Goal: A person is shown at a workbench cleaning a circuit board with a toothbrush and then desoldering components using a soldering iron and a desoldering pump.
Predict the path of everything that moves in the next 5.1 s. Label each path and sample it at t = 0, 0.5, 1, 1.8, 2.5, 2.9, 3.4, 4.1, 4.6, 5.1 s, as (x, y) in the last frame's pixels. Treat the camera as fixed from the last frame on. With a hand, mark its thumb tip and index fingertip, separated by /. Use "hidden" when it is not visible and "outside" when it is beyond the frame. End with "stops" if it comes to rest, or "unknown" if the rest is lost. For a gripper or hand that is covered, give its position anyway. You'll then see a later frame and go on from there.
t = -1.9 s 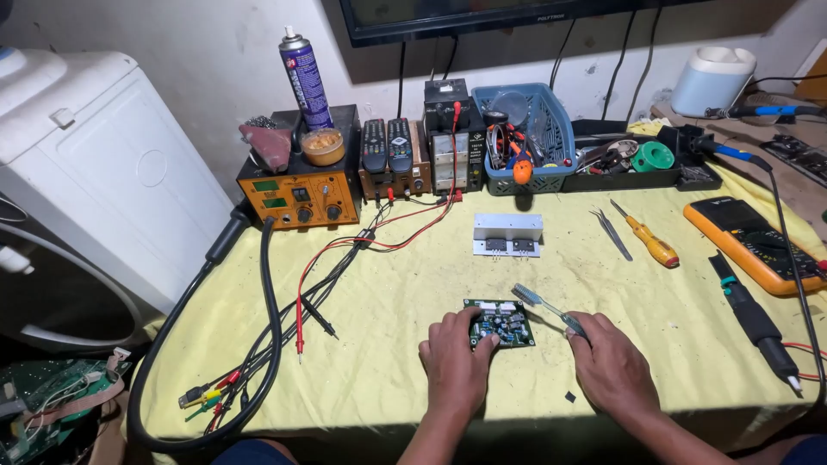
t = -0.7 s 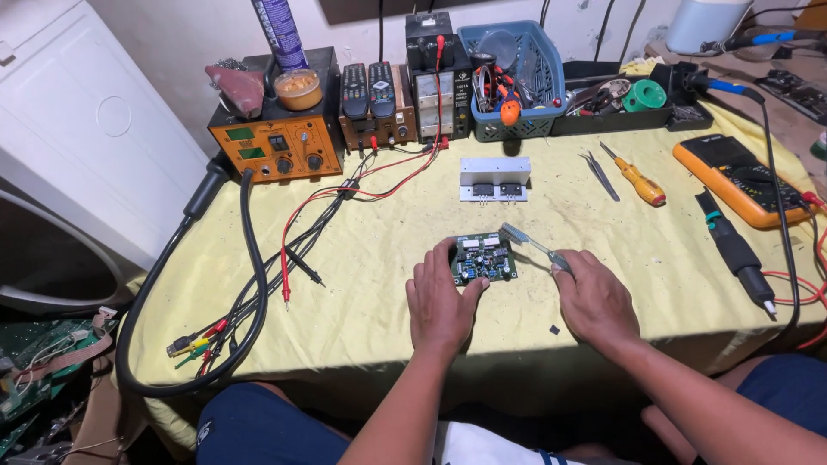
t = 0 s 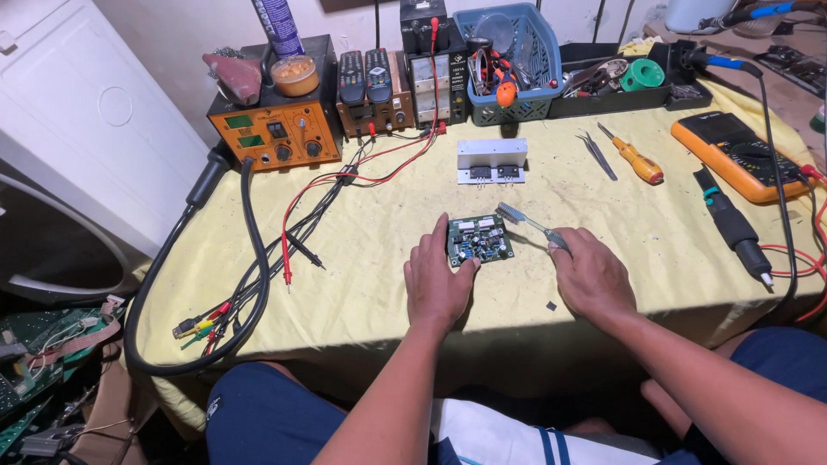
translucent green toothbrush: (552, 236) (551, 235) (549, 236) (552, 267) (593, 239) stops
left hand: (474, 261)/(442, 218) (480, 261)/(452, 229) (485, 259)/(456, 231) (486, 255)/(456, 233) (483, 257)/(453, 228) (477, 258)/(458, 234) stops
right hand: (555, 248)/(549, 241) (556, 247)/(549, 239) (562, 237)/(547, 228) (562, 277)/(542, 256) (601, 249)/(586, 229) stops

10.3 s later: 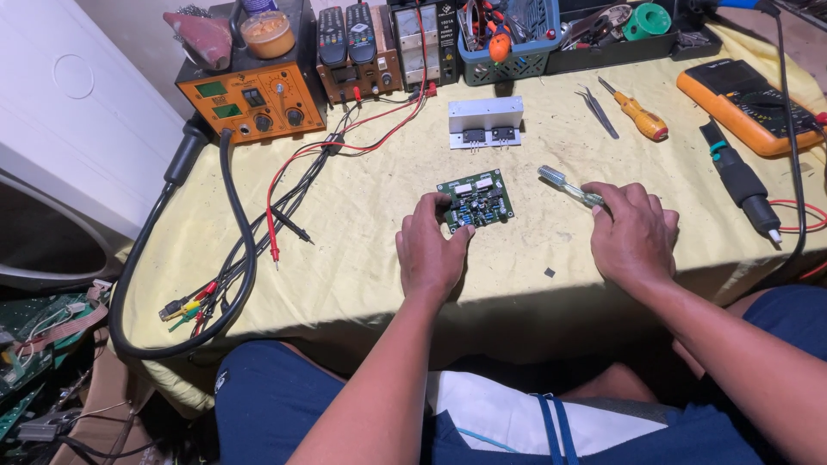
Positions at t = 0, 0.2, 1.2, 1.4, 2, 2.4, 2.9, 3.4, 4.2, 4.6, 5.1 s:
translucent green toothbrush: (591, 198) (591, 197) (607, 211) stops
right hand: (600, 212)/(585, 190) (600, 212)/(585, 190) (509, 196)/(504, 189) (499, 200)/(502, 192) (495, 200)/(498, 189) (506, 195)/(519, 177) (513, 188)/(524, 174) (511, 193)/(509, 177) (514, 190)/(509, 180) (513, 192)/(508, 178) (515, 192)/(516, 166)

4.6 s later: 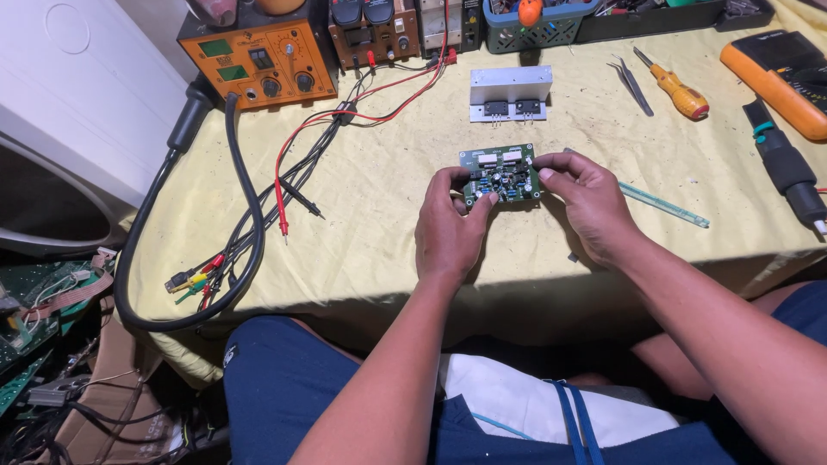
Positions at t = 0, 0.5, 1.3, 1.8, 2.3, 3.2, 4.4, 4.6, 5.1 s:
left hand: (492, 198)/(465, 173) (487, 196)/(471, 177) (487, 199)/(466, 173) (486, 197)/(469, 174) (488, 198)/(472, 173) (484, 198)/(469, 179) (478, 192)/(463, 172) stops
right hand: (538, 172)/(533, 158) (542, 172)/(543, 144) (539, 175)/(540, 149) (538, 167)/(535, 152) (529, 169)/(537, 159) (539, 173)/(534, 153) (537, 177)/(535, 152) (541, 177)/(538, 153) (550, 176)/(547, 158)

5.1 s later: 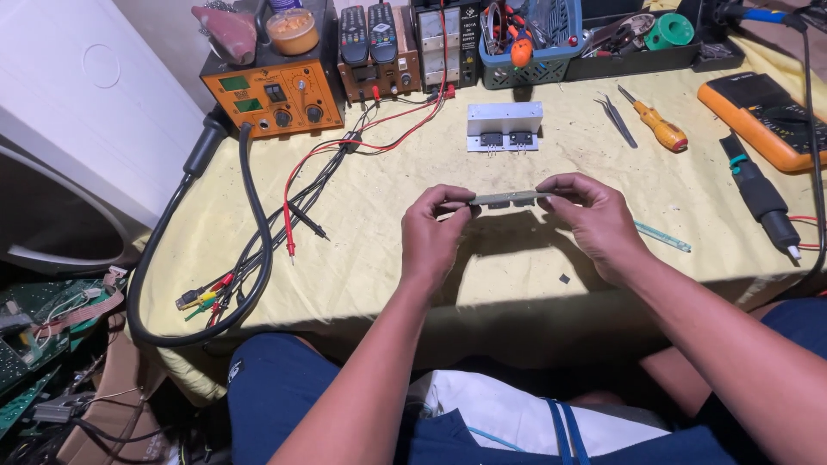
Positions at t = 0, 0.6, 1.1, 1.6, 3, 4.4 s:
small green circuit board: (507, 199) (496, 230) (494, 230) (495, 229) (492, 230) (495, 220)
left hand: (473, 214)/(474, 200) (453, 240)/(470, 228) (467, 244)/(455, 208) (463, 242)/(456, 206) (476, 240)/(463, 214) (478, 233)/(457, 209)
right hand: (543, 203)/(539, 186) (534, 227)/(524, 213) (533, 230)/(524, 212) (535, 231)/(525, 213) (528, 228)/(523, 209) (540, 194)/(536, 181)

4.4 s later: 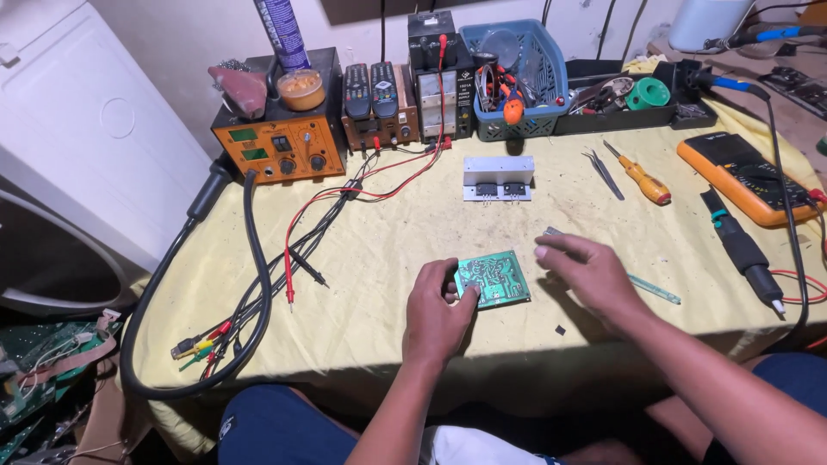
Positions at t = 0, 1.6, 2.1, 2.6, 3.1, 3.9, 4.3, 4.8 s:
small green circuit board: (492, 280) (499, 279) (502, 286) (506, 286) stops
blue-handled soldering iron: hidden hidden (725, 172) (700, 254) (754, 252) (602, 293) (679, 250) (662, 285)
black and teal desoldering pump: (743, 252) (743, 252) (743, 252) (743, 252) (743, 252) (540, 254) (431, 257) (434, 262)
left hand: (476, 290)/(455, 264) (477, 284)/(464, 265) (477, 289)/(465, 271) (480, 287)/(470, 271) (482, 288)/(470, 271) (557, 278)/(571, 275) (456, 268)/(446, 265) (461, 266)/(453, 261)

